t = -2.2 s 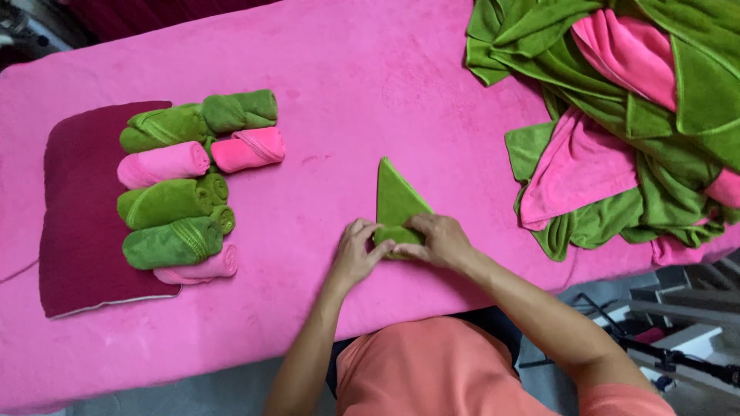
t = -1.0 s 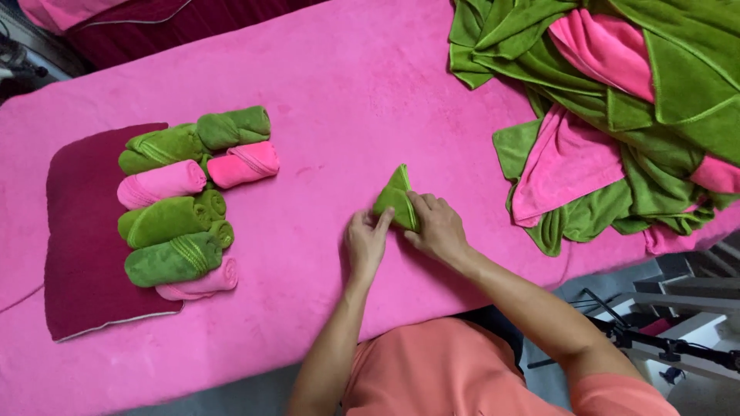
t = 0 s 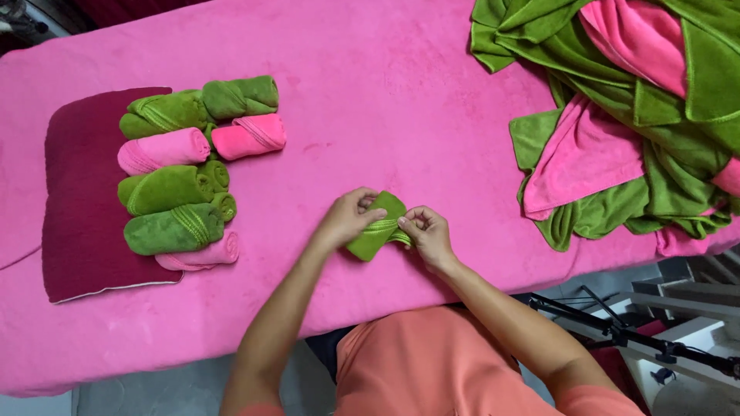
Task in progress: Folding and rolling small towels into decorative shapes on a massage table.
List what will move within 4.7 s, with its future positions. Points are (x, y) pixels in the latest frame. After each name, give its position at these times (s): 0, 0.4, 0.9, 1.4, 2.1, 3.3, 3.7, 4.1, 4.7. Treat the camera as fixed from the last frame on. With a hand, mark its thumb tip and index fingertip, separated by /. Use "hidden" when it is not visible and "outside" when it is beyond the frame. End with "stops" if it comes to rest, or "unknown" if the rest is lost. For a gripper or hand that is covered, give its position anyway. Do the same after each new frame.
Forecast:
green towel with diagonal hems: (378, 228) (384, 220) (388, 225) (385, 222) (384, 222) (378, 214) (370, 218) (369, 216) (395, 205)
left hand: (385, 214)/(380, 196) (386, 234)/(374, 205) (389, 244)/(387, 234) (394, 242)/(385, 241) (396, 253)/(387, 229) (394, 237)/(373, 233) (387, 242)/(363, 234) (365, 212)/(341, 211) (408, 236)/(383, 198)
right hand: (400, 220)/(403, 218) (414, 256)/(399, 222) (406, 238)/(397, 235) (398, 235)/(397, 234) (390, 246)/(391, 232) (391, 222)/(384, 214) (361, 194)/(372, 203) (380, 251)/(380, 202) (389, 189)/(390, 180)

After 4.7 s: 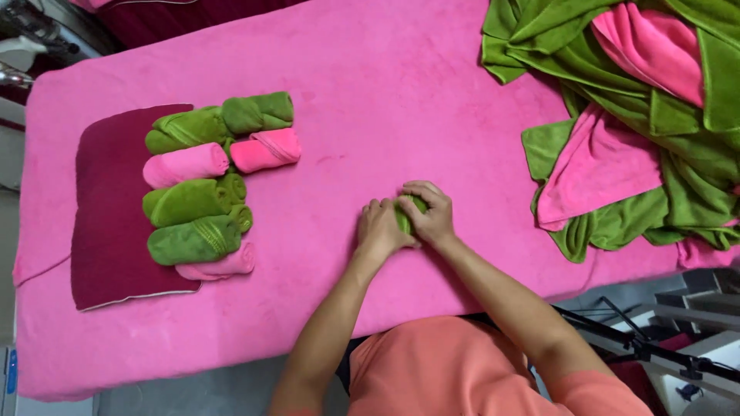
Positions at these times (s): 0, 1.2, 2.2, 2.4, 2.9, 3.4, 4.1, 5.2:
green towel with diagonal hems: (405, 215) (397, 208) (391, 234) (393, 239) (395, 237) (391, 237) (384, 233) (264, 112)
left hand: (418, 246)/(394, 208) (404, 241)/(378, 195) (394, 269)/(377, 219) (393, 272)/(383, 227) (387, 272)/(379, 218) (398, 265)/(381, 215) (402, 238)/(384, 210) (260, 140)/(262, 93)
right hand: (399, 199)/(400, 191) (400, 165)/(402, 187) (395, 199)/(397, 209) (396, 202)/(401, 217) (402, 224)/(395, 211) (391, 268)/(386, 209) (394, 265)/(395, 204) (405, 239)/(407, 226)

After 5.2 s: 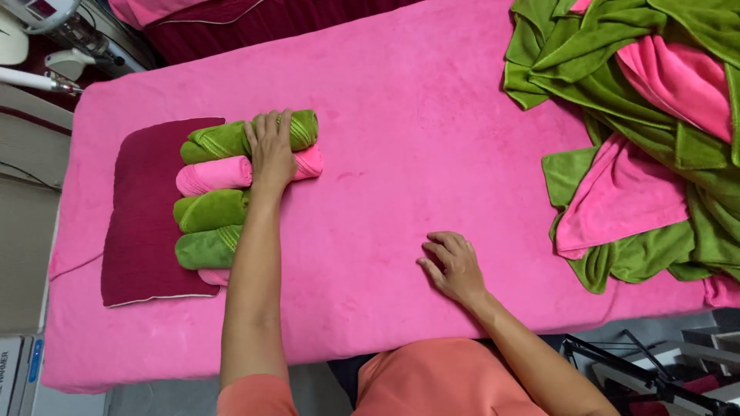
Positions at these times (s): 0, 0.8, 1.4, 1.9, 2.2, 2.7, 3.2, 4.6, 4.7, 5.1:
green towel with light edging: hidden hidden outside (615, 195) (501, 240) (474, 265) (475, 291) (433, 277) (434, 279) (439, 291)
left hand: (283, 157)/(288, 113) (327, 165)/(293, 123) (384, 249)/(371, 237) (395, 261)/(393, 265) (436, 263)/(440, 254) (399, 271)/(412, 266) (321, 286)/(330, 258) (336, 220)/(326, 211) (336, 224)/(330, 220) (343, 233)/(327, 218)
right hand: (420, 260)/(422, 247) (466, 242)/(467, 243) outside unknown

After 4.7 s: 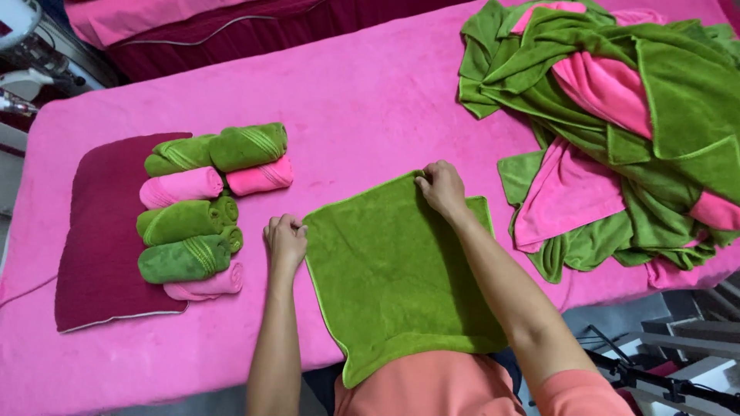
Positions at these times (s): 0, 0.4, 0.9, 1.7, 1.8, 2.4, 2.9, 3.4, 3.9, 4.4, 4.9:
green towel with light edging: (401, 277) (405, 286) (410, 280) (419, 284) (419, 285) (420, 266) (420, 196) (439, 248) (405, 112) (398, 202) (397, 210)
left hand: (304, 229)/(299, 226) (311, 237)/(295, 224) (306, 268)/(301, 250) (342, 230)/(340, 223) (343, 229)/(343, 224) (316, 211)/(314, 206) (256, 215)/(242, 210) (259, 208)/(249, 200) (237, 129)/(246, 126) (333, 298)/(337, 296) (365, 295)/(354, 299)
right hand: (416, 183)/(423, 176) (446, 270)/(439, 264) (467, 292)/(461, 292) (476, 210)/(477, 204) (474, 210)/(474, 204) (514, 192)/(516, 185) (581, 185)/(603, 164) (577, 183)/(594, 165) (573, 80)/(566, 100) (496, 259)/(489, 261) (474, 264)/(484, 266)

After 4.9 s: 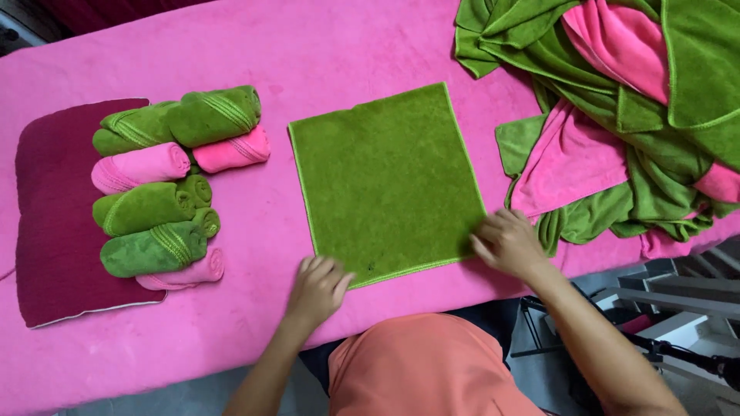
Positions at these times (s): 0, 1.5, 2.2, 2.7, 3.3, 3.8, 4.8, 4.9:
green towel with light edging: (386, 185) (389, 185) (389, 187) (391, 189) (385, 187) (389, 193) (394, 194) (396, 196)
left hand: (355, 276)/(343, 281) (378, 282)/(377, 280) (377, 278)/(375, 278) (381, 286)/(377, 285) (379, 257)/(344, 228) (375, 186)/(352, 157) (293, 134)/(295, 130) (290, 136)/(291, 132)
right hand: (468, 241)/(478, 242) (421, 271)/(420, 265) (424, 270)/(421, 263) (425, 275)/(437, 278) (429, 227)/(447, 192) (410, 176)/(419, 144) (446, 89)/(450, 87) (449, 89)/(452, 86)

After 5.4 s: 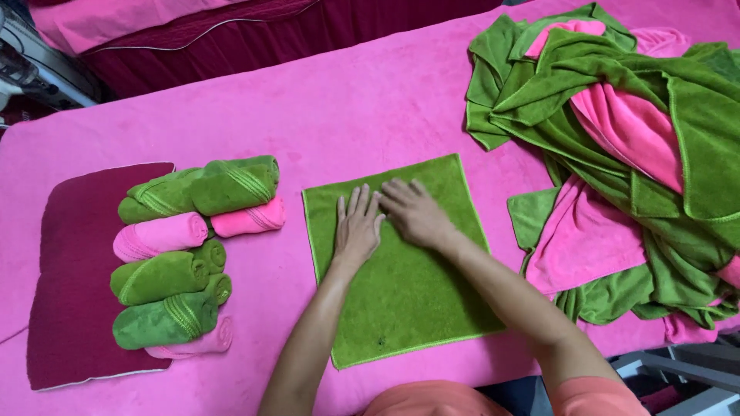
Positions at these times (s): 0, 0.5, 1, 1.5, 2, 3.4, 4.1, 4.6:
left hand: (379, 212)/(375, 193) (359, 206)/(346, 182) (353, 197)/(323, 179) (346, 241)/(314, 219) (372, 285)/(344, 256) (345, 339)/(328, 338) (343, 354)/(337, 357) (339, 381)/(340, 392)
right hand: (389, 206)/(380, 196) (392, 195)/(397, 168) (415, 177)/(435, 149) (432, 226)/(454, 194) (422, 271)/(439, 236) (493, 313)/(502, 316) (500, 314)/(502, 327) (508, 338)/(520, 365)

